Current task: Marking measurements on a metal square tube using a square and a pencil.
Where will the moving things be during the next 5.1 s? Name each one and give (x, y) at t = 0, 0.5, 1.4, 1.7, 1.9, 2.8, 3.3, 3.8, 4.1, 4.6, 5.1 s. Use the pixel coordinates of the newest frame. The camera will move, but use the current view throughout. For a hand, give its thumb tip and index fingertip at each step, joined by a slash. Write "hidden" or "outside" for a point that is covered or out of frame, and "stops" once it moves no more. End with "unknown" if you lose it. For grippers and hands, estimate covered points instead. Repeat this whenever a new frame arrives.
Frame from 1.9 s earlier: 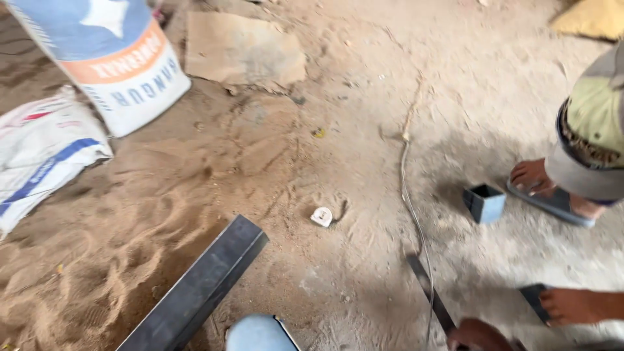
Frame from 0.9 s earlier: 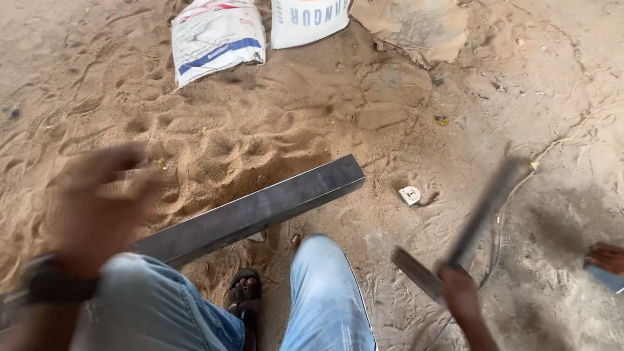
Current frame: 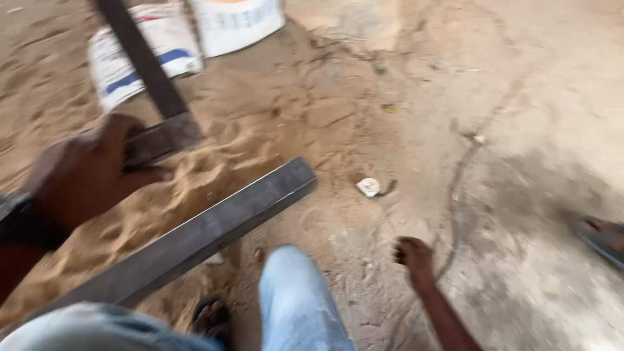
metal try square: (159, 86) (267, 184) (277, 177) stops
white and green tape measure: (369, 186) (369, 186) (374, 184) (372, 176) (376, 182) (337, 179) (366, 240) (417, 186) (381, 150) (365, 151) (375, 149)
white chalk pencil: hidden hidden hidden hidden hidden hidden hidden (453, 173) (411, 131) (391, 131) (401, 129)
left hand: (167, 181)/(142, 135) (276, 238)/(262, 219) (290, 228)/(281, 208) (289, 224)/(280, 206) (288, 224)/(281, 205) (291, 229)/(281, 208) (289, 229)/(281, 208) (289, 230)/(281, 213) stops
right hand: (401, 240)/(397, 236) (395, 199)/(395, 198) (373, 197)/(394, 188) (383, 183)/(389, 186) (398, 189)/(389, 189) (344, 181)/(344, 183) (370, 254)/(368, 249) (420, 201)/(415, 196) (394, 165)/(387, 159) (379, 165)/(371, 161) (387, 164)/(379, 160)

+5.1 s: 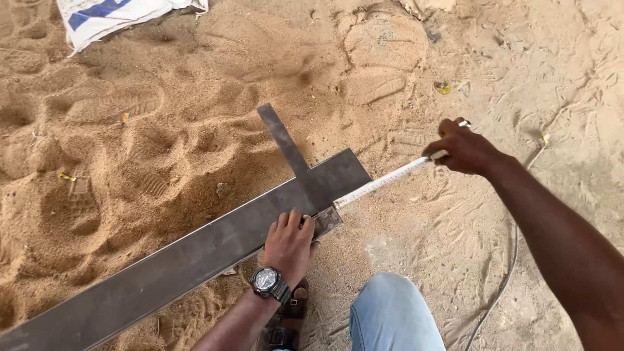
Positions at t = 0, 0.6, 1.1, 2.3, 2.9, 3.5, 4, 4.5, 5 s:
white and green tape measure: (439, 154) (431, 154) (431, 154) (419, 252) (418, 261) stops
white chalk pencil: (463, 124) (453, 124) (451, 125) hidden (391, 189) (312, 166) (312, 166) (337, 205) (311, 164)
right hand: (436, 166)/(427, 159) (430, 165)/(419, 160) (428, 166)/(418, 160) (410, 252)/(408, 243) (374, 185)/(383, 174) (314, 167)/(313, 163) (314, 166)/(314, 164) (341, 203)/(342, 204) (315, 163)/(314, 160)

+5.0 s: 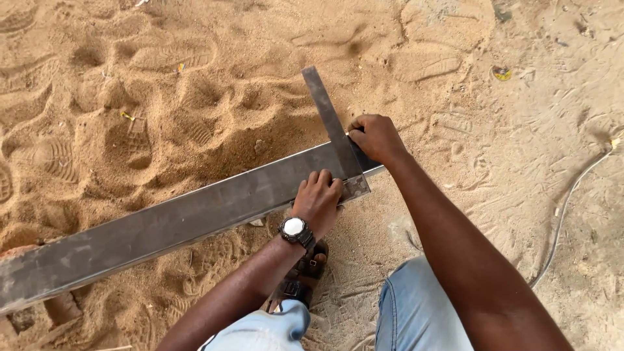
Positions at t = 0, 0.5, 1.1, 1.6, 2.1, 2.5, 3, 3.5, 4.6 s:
metal try square: (339, 139) (341, 138) (341, 150) (179, 84) (257, 156) (245, 152) (233, 175) (230, 163) (230, 163)
white and green tape measure: (444, 247) (444, 247) (444, 247) (444, 247) (444, 247) (437, 242) (445, 196) (329, 183) (228, 164)
white chalk pencil: (348, 134) (360, 159) hidden hidden hidden hidden hidden hidden hidden
left hand: (340, 207)/(336, 189) (340, 204)/(336, 185) (336, 212)/(325, 189) (153, 166)/(135, 144) (238, 204)/(232, 182) (244, 209)/(233, 179) (282, 201)/(252, 169) (351, 215)/(328, 145) (241, 160)/(235, 157)
right hand: (352, 133)/(352, 129) (363, 158)/(365, 162) (414, 159)/(414, 158) (364, 173)/(375, 170) (383, 171)/(386, 171) (416, 225)/(432, 202) (425, 198)/(443, 180) (335, 139)/(341, 145) (379, 107)/(382, 108)

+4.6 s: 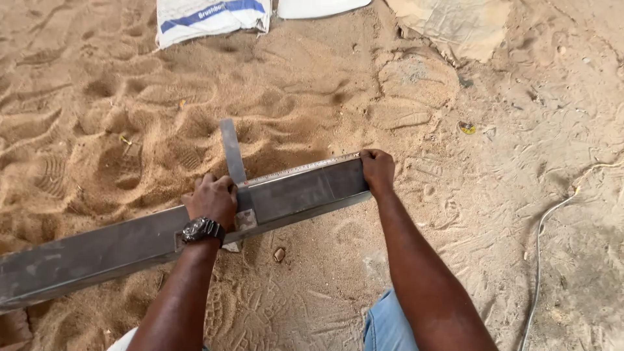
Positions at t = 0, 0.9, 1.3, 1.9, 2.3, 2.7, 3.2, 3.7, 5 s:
metal try square: (239, 179) (239, 179) (239, 179) (239, 179) (239, 179) (239, 179) (239, 179) (242, 186) (339, 165)
white and green tape measure: (224, 190) (247, 186) (249, 185) (250, 185) (251, 184) (253, 181) (298, 237) (347, 296) (347, 296)
white chalk pencil: hidden (370, 147) (368, 148) (366, 151) (364, 152) (371, 150) (380, 147) (390, 144) (375, 150)
left hand: (236, 188)/(231, 186) (257, 184)/(253, 184) (255, 184)/(251, 183) (254, 187)/(251, 185) (255, 187)/(251, 184) (259, 183)/(255, 181) (356, 263)/(337, 221) (220, 231)/(215, 213) (326, 221)/(317, 204)
right hand: (362, 151)/(364, 152) (366, 149)/(369, 140) (355, 159)/(358, 156) (354, 161)/(358, 157) (358, 158)/(364, 158) (385, 145)/(385, 147) (397, 143)/(399, 138) (389, 150)/(392, 142) (376, 153)/(375, 148)

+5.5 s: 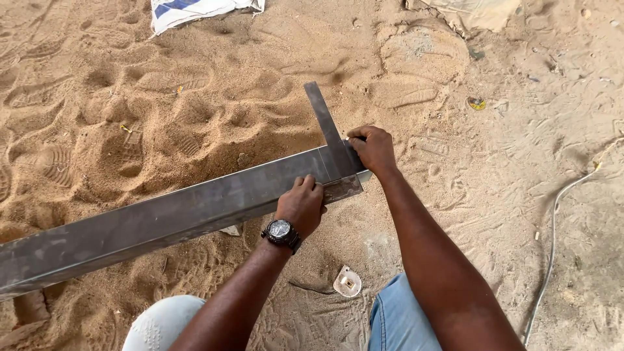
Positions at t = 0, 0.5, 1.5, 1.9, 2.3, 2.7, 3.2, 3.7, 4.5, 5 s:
metal try square: (335, 145) (336, 143) (334, 141) (326, 147) (324, 155) (325, 149) (325, 147) (323, 163) (326, 168) (288, 189)
white chalk pencil: (348, 138) (346, 138) (347, 137) (356, 155) (366, 163) (349, 139) (347, 139) (359, 165) hidden hidden
left hand: (325, 209)/(316, 192) (328, 212)/(320, 192) (328, 209)/(321, 193) (327, 206)/(321, 192) (323, 204)/(320, 192) (322, 202)/(319, 191) (324, 202)/(319, 191) (319, 199)/(318, 191) (317, 201)/(311, 189) (277, 218)/(273, 204)
right hand: (350, 141)/(350, 135) (347, 141)/(348, 136) (348, 139)/(348, 137) (359, 155)/(356, 153) (367, 165)/(366, 164) (351, 142)/(352, 137) (348, 140)/(348, 139) (363, 165)/(359, 164) (380, 205)/(375, 207) (337, 284)/(359, 263)

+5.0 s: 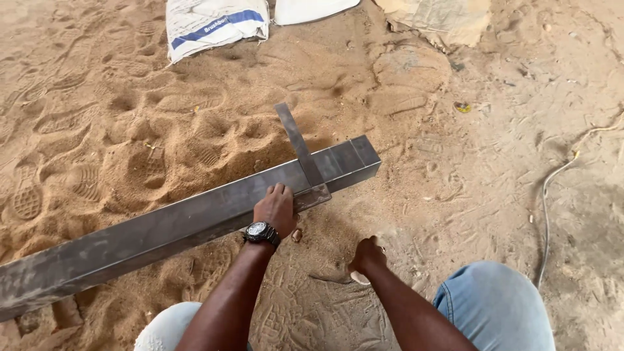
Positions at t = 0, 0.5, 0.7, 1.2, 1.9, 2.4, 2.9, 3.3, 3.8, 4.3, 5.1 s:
white and green tape measure: (360, 276) (351, 254) (336, 250) (315, 218) (368, 312) (425, 162) (407, 158) (408, 157) (406, 157) (406, 156) (411, 155)
white chalk pencil: hidden hidden hidden hidden (363, 293) (444, 142) (427, 140) (427, 140) (424, 140) (424, 139) (429, 137)
right hand: (348, 273)/(366, 254) (341, 262)/(361, 248) (323, 240)/(335, 241) (310, 236)/(313, 216) (356, 299)/(354, 279) (428, 166)/(415, 159) (414, 161)/(400, 159) stops

